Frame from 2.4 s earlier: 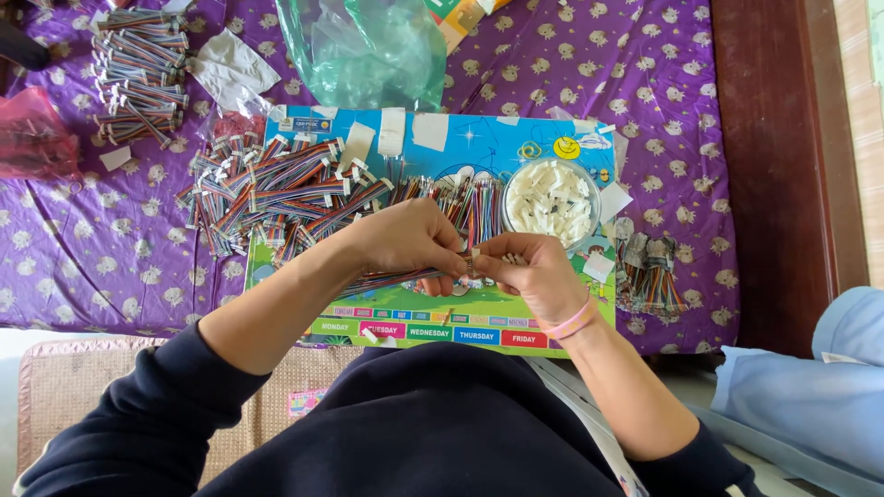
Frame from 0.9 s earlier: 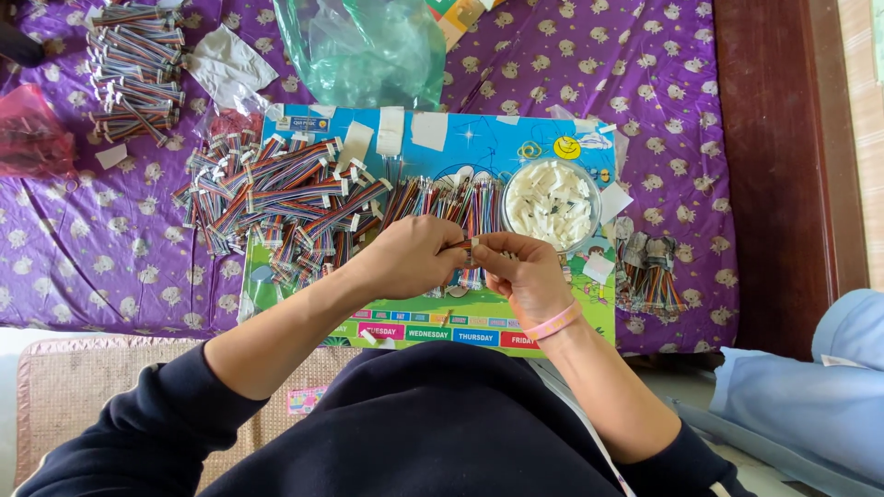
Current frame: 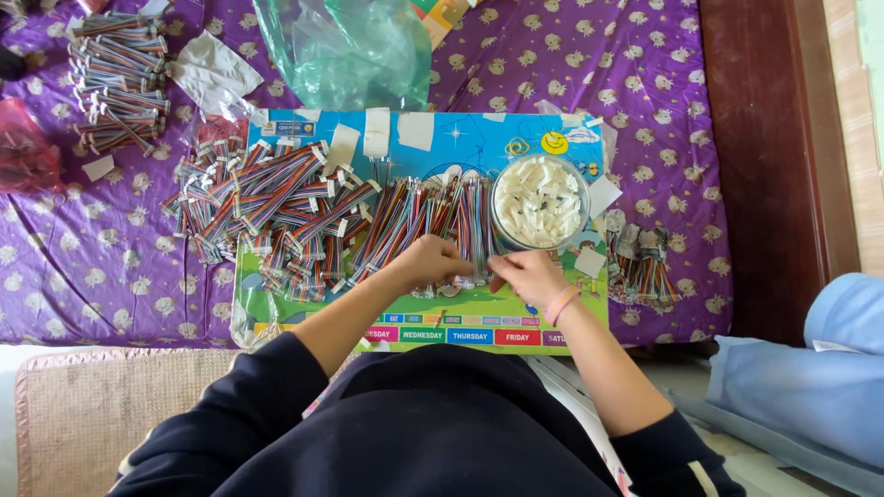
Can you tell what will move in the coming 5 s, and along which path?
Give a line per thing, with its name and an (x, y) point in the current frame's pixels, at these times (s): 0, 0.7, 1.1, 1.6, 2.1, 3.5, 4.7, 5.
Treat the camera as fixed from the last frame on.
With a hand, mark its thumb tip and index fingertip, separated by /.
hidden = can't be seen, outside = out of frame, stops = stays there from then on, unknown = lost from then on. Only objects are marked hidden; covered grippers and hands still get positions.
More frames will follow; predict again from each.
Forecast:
multicolored ribbon cable: (478, 232) (457, 191) (453, 217) (447, 284) (448, 288) (440, 280) (408, 287) (399, 278)
left hand: (472, 268)/(460, 276) (485, 226)/(499, 242) (445, 151)/(457, 150) (495, 251)/(491, 268) (497, 256)/(492, 273) (482, 237)/(479, 242) (462, 269)/(464, 275) (460, 269)/(463, 271)
right hand: (487, 263)/(493, 287) (481, 264)/(483, 274) (475, 283)/(478, 295) (499, 215)/(485, 223) (494, 206)/(490, 246) (492, 193)/(507, 254) (471, 258)/(460, 249) (486, 256)/(472, 245)

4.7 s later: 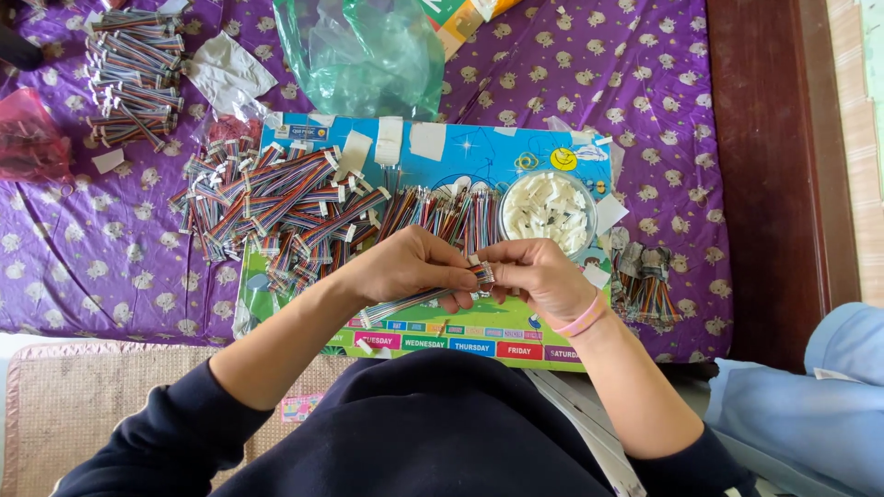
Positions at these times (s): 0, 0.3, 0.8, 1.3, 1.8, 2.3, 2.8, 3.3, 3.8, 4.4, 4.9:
multicolored ribbon cable: (420, 295) (412, 286) (407, 283) (403, 285) (400, 287) (402, 296) (404, 286) (414, 279) (409, 281) stops
small white connector housing: (475, 261) (489, 265) (489, 265) (485, 264) (484, 269) (480, 270) (484, 257) (488, 246) (494, 254) (492, 260) (490, 264)
left hand: (475, 281)/(476, 287) (473, 281)/(476, 283) (472, 280)/(476, 282) (469, 281)/(470, 285) (468, 285)/(473, 286) (467, 292)/(472, 291) (468, 276)/(472, 276) (476, 254)/(479, 259) (474, 274)/(477, 275) (474, 280)/(479, 280) (471, 281)/(478, 281)
right hand: (483, 270)/(472, 260) (498, 269)/(485, 257) (500, 271)/(487, 256) (493, 269)/(483, 258) (492, 274)/(484, 267) (486, 277)/(479, 268) (504, 256)/(490, 243) (500, 249)/(487, 240) (500, 262)/(490, 246) (497, 269)/(486, 254) (494, 271)/(486, 258)

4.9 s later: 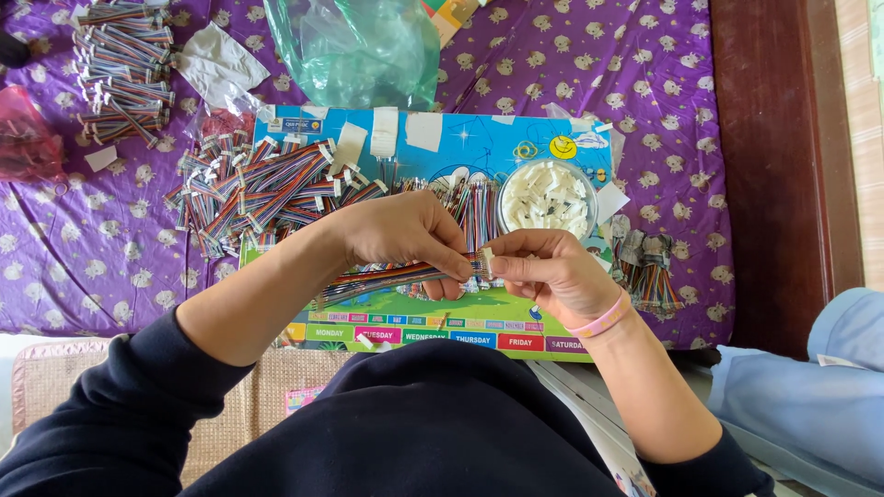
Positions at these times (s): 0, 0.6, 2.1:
multicolored ribbon cable: (398, 276) (397, 282) (448, 253)
left hand: (468, 277)/(475, 276) (467, 276)/(469, 282) (460, 262)/(434, 270)

